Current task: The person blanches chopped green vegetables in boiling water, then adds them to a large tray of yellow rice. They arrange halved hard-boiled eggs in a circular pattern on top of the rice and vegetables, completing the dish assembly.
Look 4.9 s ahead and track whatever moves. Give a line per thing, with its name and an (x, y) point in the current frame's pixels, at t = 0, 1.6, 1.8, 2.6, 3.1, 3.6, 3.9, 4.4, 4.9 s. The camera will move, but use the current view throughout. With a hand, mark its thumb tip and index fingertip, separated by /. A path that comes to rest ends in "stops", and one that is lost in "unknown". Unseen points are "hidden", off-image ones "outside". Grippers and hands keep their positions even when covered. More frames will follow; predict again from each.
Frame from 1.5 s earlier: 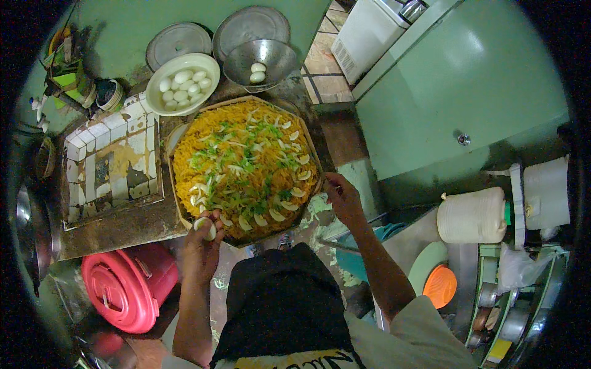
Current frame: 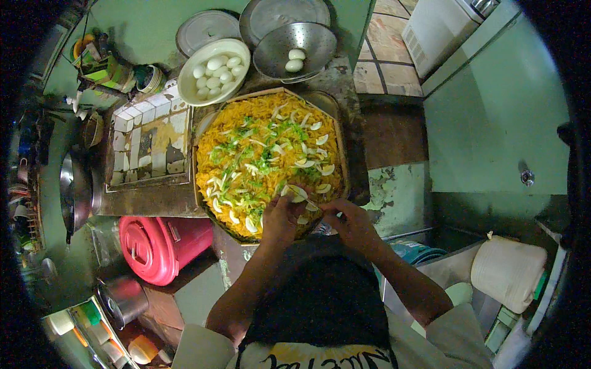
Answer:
small kitchen knife: (315, 207) (272, 238) (270, 239) (244, 222) (219, 219) (214, 202) (212, 193) (207, 195) (286, 249)
peeled hard-boiled egg: (294, 194) (262, 215) (258, 220) (235, 201) (224, 195) (221, 184) (219, 175) (212, 167) hidden
left hand: (292, 196)/(296, 189) (260, 216)/(264, 208) (254, 221)/(259, 213) (231, 202)/(239, 198) (222, 194)/(231, 191) (219, 183)/(227, 181) (217, 175)/(224, 175) (208, 172)/(214, 166) (207, 165)/(203, 152)
right hand: (326, 216)/(324, 208) (281, 249)/(280, 238) (277, 252)/(279, 240) (241, 238)/(249, 228) (223, 229)/(230, 223) (207, 217)/(214, 210) (201, 212)/(207, 205) (203, 211)/(208, 202) (268, 252)/(275, 243)

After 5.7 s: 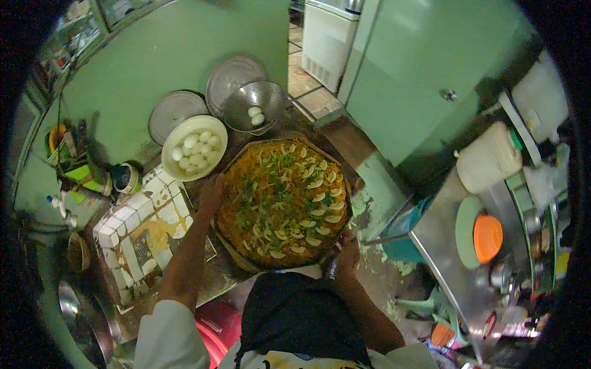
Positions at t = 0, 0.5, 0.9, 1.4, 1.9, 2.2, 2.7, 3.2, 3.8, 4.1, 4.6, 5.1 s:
octagonal tray of yellow rice: (283, 203) (270, 202) stops
small kitchen knife: (344, 238) (309, 137) (336, 133) (358, 162) (377, 190) (342, 194) (330, 260) (299, 267) (282, 255) (305, 268) (321, 253) (319, 233)
peeled hard-boiled egg: (255, 112) (255, 112) (255, 112) (250, 120) (244, 129) (269, 230) (308, 254) (281, 262) (263, 264) (283, 255) (300, 245) (301, 234)
left hand: (225, 188)/(218, 174) (243, 268)/(236, 264) (246, 184)/(239, 174) (259, 127)/(258, 119) (238, 129)/(247, 128) (271, 230)/(267, 220) (317, 257)/(298, 243) (289, 265)/(274, 249) (261, 263)/(264, 252) (284, 255)/(282, 245) (303, 247)/(302, 240) (300, 235)/(299, 230)
right hand: (339, 233)/(340, 225) (304, 142)/(303, 142) (334, 145)/(329, 148) (397, 259)/(391, 258) (375, 206)/(368, 206) (345, 203)/(336, 205) (346, 272)/(337, 269) (310, 278)/(311, 272) (292, 284)/(288, 277) (317, 280)/(312, 268) (333, 265)/(328, 255) (334, 249)/(328, 243)

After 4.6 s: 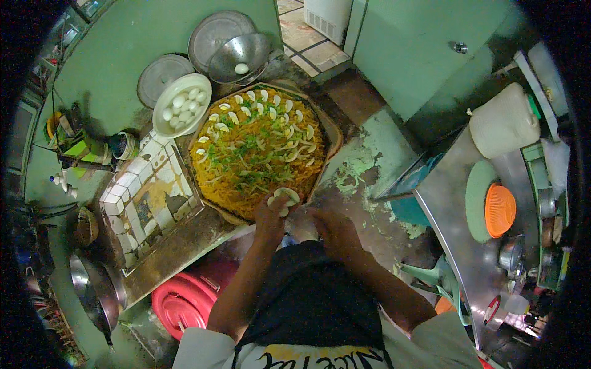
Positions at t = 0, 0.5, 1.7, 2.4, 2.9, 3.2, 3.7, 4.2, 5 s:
small kitchen knife: (304, 207) (305, 185) (279, 217) (262, 227) (246, 227) (240, 216) (225, 208) (212, 215) (285, 183)
peeled hard-boiled egg: (284, 198) (293, 183) (266, 204) (247, 213) (233, 213) (223, 208) (210, 201) (198, 196) (268, 192)
left hand: (287, 200)/(288, 193) (285, 187)/(286, 182) (266, 205)/(264, 198) (245, 210)/(246, 206) (235, 213)/(237, 207) (226, 207)/(229, 201) (213, 195)/(215, 192) (202, 189)/(207, 190) (272, 183)/(275, 181)
right hand: (316, 221)/(311, 209) (320, 203)/(316, 197) (291, 228)/(288, 221) (267, 241)/(267, 231) (250, 242)/(251, 234) (241, 231)/(241, 224) (225, 225)/(226, 218) (211, 221)/(212, 215) (299, 197)/(300, 192)

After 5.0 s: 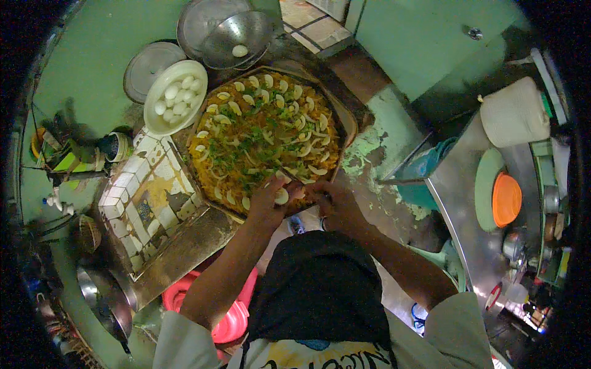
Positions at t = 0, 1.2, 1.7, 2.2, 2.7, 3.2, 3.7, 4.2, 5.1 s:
small kitchen knife: (297, 180) (308, 169) (276, 195) (243, 214) (245, 193) (230, 198) (217, 199) (231, 203) (287, 177)
peeled hard-boiled egg: (281, 194) (237, 193) (247, 197) (235, 190) (231, 181) (217, 179) (209, 180) (225, 173) (272, 168)
left hand: (283, 179)/(285, 176) (249, 186)/(242, 186) (250, 194)/(252, 185) (232, 194)/(240, 185) (229, 181)/(236, 174) (217, 181)/(224, 176) (207, 182)/(215, 175) (225, 182)/(231, 175) (266, 168)/(273, 165)
right hand: (314, 196)/(313, 189) (325, 184)/(318, 179) (289, 208)/(287, 200) (249, 230)/(253, 219) (247, 215)/(249, 205) (231, 212)/(235, 204) (218, 217)/(222, 209) (240, 214)/(243, 205) (297, 186)/(296, 178)

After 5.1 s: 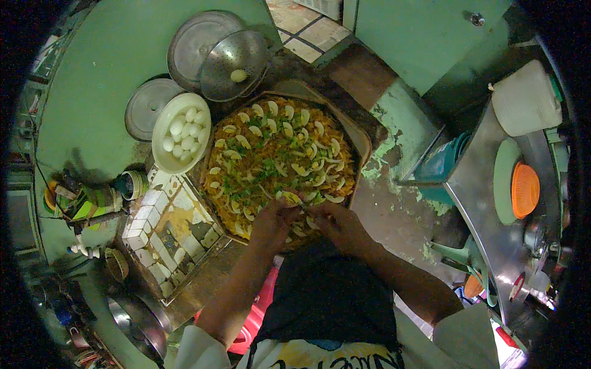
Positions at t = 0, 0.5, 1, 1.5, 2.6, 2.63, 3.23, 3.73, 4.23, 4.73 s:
small kitchen knife: (304, 209) (292, 220) (279, 210) (267, 203) (311, 197) (327, 194) (351, 214) (365, 130) (294, 67) (328, 92)
peeled hard-boiled egg: (288, 198) (281, 199) (271, 193) (254, 193) hidden hidden hidden hidden hidden hidden
left hand: (283, 199)/(289, 195) (276, 199)/(281, 195) (266, 197)/(274, 192) (252, 195)/(258, 191) (243, 188)/(236, 180) (240, 188)/(231, 178) (214, 158)/(215, 154) (227, 217)/(231, 214) (299, 271)/(305, 261) (245, 69)/(234, 58)
right hand: (315, 218)/(313, 208) (303, 228)/(300, 217) (290, 228)/(288, 218) (274, 226)/(273, 218) (316, 216)/(313, 203) (325, 218)/(321, 203) (355, 224)/(357, 209) (360, 147)/(360, 138) (297, 71)/(295, 69) (427, 190)/(421, 186)

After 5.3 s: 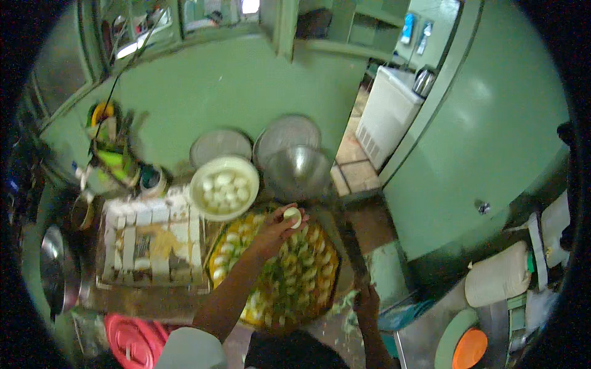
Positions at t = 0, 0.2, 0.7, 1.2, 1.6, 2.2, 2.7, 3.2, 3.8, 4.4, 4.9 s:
small kitchen knife: (364, 275) (316, 281) (299, 332) (261, 327) (242, 336) (287, 338) (294, 323) (309, 324) (318, 318) (294, 322) (284, 328)
peeled hard-boiled egg: (292, 218) (290, 272) (287, 326) (247, 325) (221, 319) (275, 325) (278, 320) (288, 320) (298, 315) (277, 314) (272, 310)
left hand: (294, 215)/(297, 205) (297, 280)/(287, 257) (296, 332)/(287, 313) (249, 330)/(247, 313) (224, 320)/(228, 305) (275, 329)/(278, 318) (279, 329)/(279, 316) (286, 318)/(287, 314) (303, 320)/(300, 310) (280, 317)/(279, 307) (274, 313)/(274, 304)
right hand: (355, 290)/(359, 283) (319, 303)/(315, 295) (306, 346)/(303, 341) (257, 342)/(261, 334) (247, 349)/(245, 339) (292, 353)/(293, 343) (302, 335)/(297, 329) (319, 333)/(316, 325) (329, 327)/(325, 322) (306, 333)/(303, 325) (292, 339)/(292, 332)

